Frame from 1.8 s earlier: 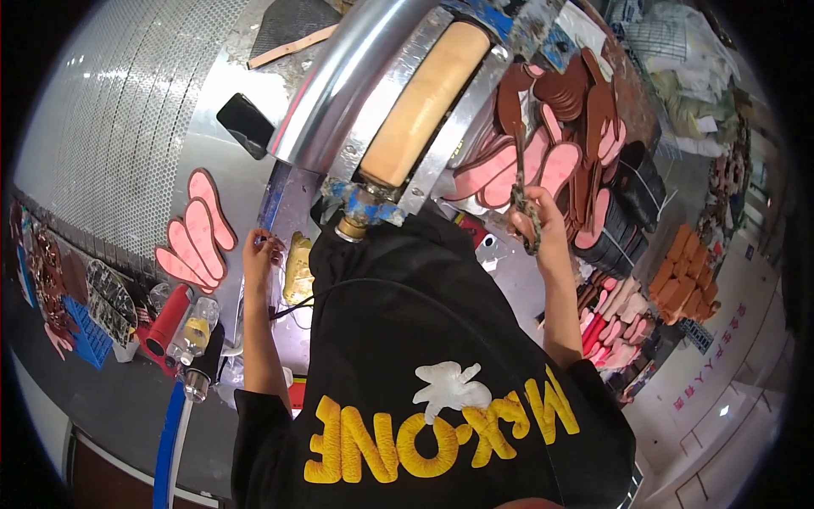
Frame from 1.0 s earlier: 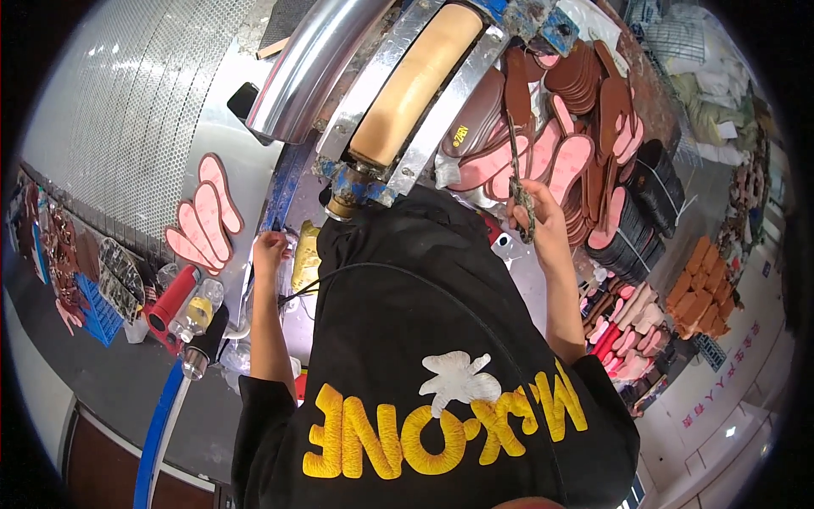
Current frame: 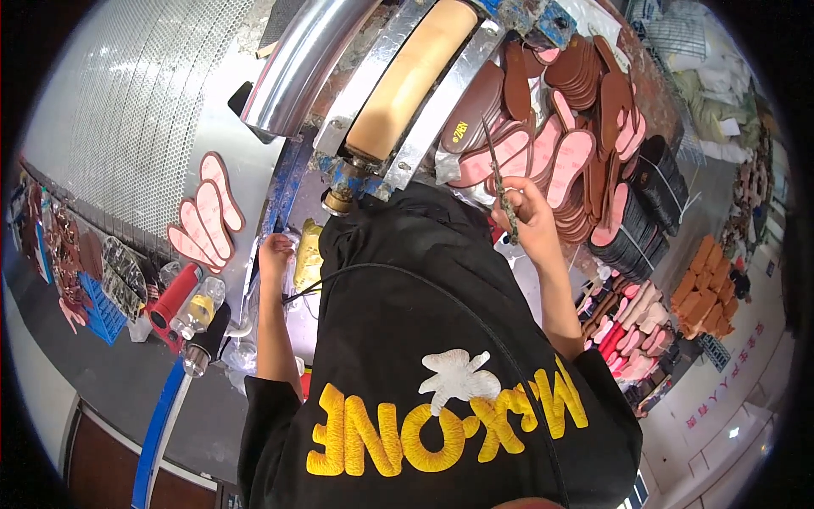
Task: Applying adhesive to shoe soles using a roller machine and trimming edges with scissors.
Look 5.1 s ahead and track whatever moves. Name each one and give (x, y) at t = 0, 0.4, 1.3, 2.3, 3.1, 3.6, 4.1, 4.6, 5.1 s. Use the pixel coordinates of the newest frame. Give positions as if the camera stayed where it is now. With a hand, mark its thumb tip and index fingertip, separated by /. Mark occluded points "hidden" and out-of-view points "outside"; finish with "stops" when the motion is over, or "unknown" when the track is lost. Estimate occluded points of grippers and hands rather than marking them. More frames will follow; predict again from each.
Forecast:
scissors with wrapped handles: (500, 186) (493, 181) (505, 146) (519, 145) (507, 138) (475, 187) hidden hidden hidden
steel roller with blue hinged housing: (303, 59) (303, 59) (303, 59) (303, 59) (303, 59) (303, 59) outside outside (368, 2)
left hand: (288, 249)/(285, 240) (289, 244)/(288, 241) (291, 251)/(286, 249) (274, 156)/(312, 132) (297, 157)/(315, 155) (213, 80)/(248, 65) (336, 65)/(303, 29) (335, 66)/(302, 35) (353, 72)/(311, 37)
right hand: (492, 214)/(500, 184) (489, 207)/(494, 180) (505, 170)/(512, 147) (507, 166)/(519, 146) (480, 155)/(486, 147) (453, 196)/(470, 191) unknown

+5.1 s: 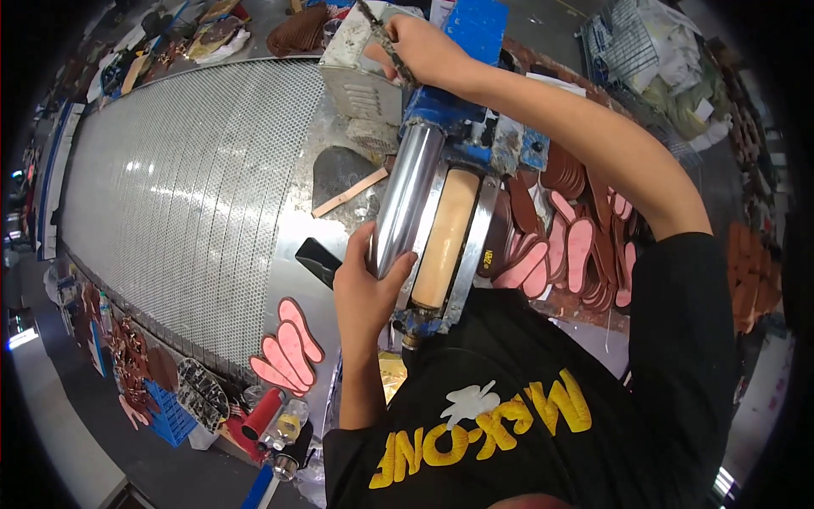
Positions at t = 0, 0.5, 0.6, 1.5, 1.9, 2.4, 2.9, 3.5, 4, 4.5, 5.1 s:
scissors with wrapped handles: (385, 42) (528, 75) (554, 89) (565, 124) (571, 128) (554, 142) (540, 144) stops
steel roller with blue hinged housing: (407, 197) (444, 210) (452, 212) (454, 229) stops
left hand: (411, 256)/(374, 227) (443, 273)/(408, 234) (448, 276)/(414, 234) (391, 14)/(352, 5) (404, 17)/(354, 7) (412, 15)/(367, 8) (397, 23)/(355, 10) (376, 20)/(330, 8) (377, 20)/(332, 7) (378, 19)/(332, 7) (400, 22)/(357, 7)
right hand: (372, 56)/(394, 56) (501, 71)/(506, 77) (524, 89)/(527, 90) (539, 116)/(539, 109) (551, 112)/(533, 125) (549, 104)/(535, 121) (546, 100)/(538, 110) stops

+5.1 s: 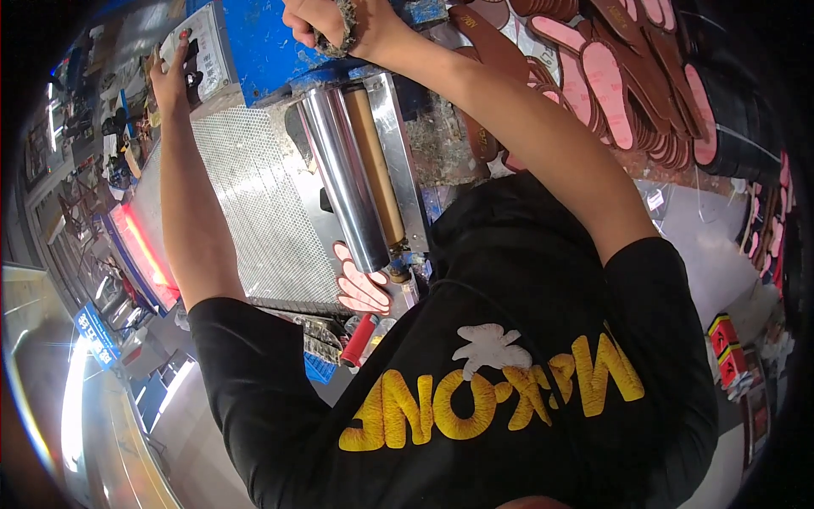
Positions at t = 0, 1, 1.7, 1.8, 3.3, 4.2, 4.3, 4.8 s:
scissors with wrapped handles: (342, 23) (336, 30) (635, 197) (630, 199) hidden (609, 185) stops
pink and brown shoe sole: (608, 93) (608, 93) (608, 93) (608, 93) (596, 113) (369, 193) (360, 196) (289, 199)
left hand: (188, 38)/(168, 52) (180, 47)/(167, 57) (177, 53)/(159, 63) (174, 55)/(157, 63) (173, 97)/(171, 94) (356, 217)/(335, 162) (353, 213)/(324, 161) (319, 219)/(300, 181)
right hand: outside outside (625, 188)/(638, 182) (621, 196)/(634, 188) (605, 140)/(622, 137) (455, 173)/(449, 159) (440, 184)/(431, 167) (511, 165)/(513, 147)

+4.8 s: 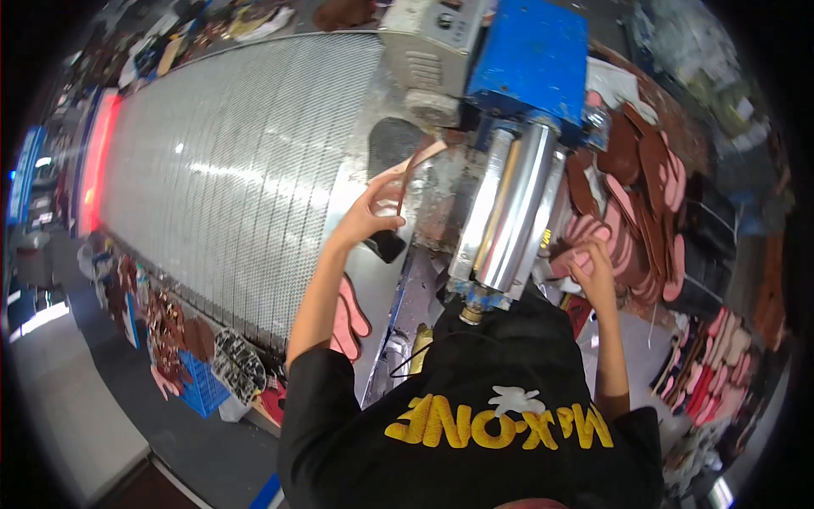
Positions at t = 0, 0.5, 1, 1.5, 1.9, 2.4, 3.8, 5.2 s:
pink and brown shoe sole: (406, 182) (365, 243) (390, 235) (397, 251) (369, 276) (349, 263) (371, 224) (425, 260)
left hand: (402, 222)/(399, 178) (360, 305)/(410, 231) (352, 304)/(422, 231) (393, 315)/(424, 245) (359, 313)/(386, 272) (342, 301)/(374, 251) (351, 273)/(403, 210) (430, 303)/(390, 263)
right hand: (574, 263)/(582, 251) (573, 280)/(577, 279) (577, 277)/(581, 276) (515, 30)/(497, 5) (478, 24)/outside (563, 120)/(547, 87) (631, 260)/(630, 244) (529, 198)/(506, 113)

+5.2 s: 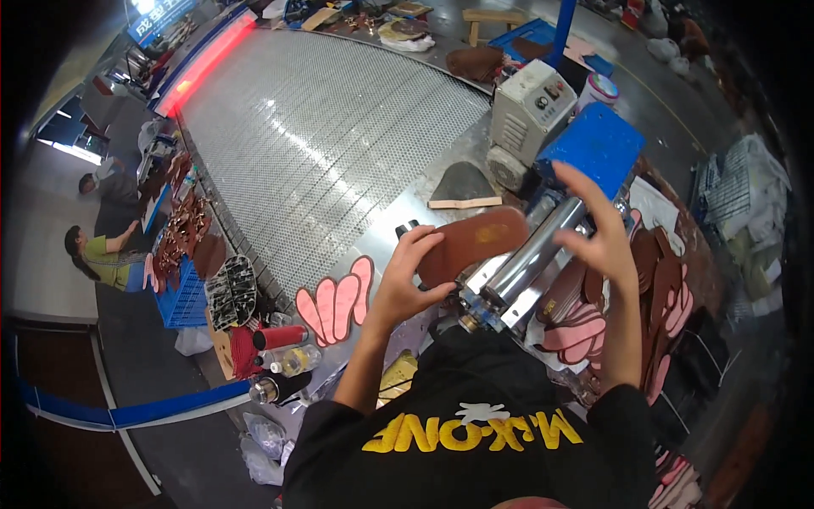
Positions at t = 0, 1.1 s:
pink and brown shoe sole: (468, 244) (562, 315)
left hand: (452, 285)/(442, 235) (522, 324)/(562, 309)
right hand: (558, 224)/(563, 166) (578, 350)/(597, 315)

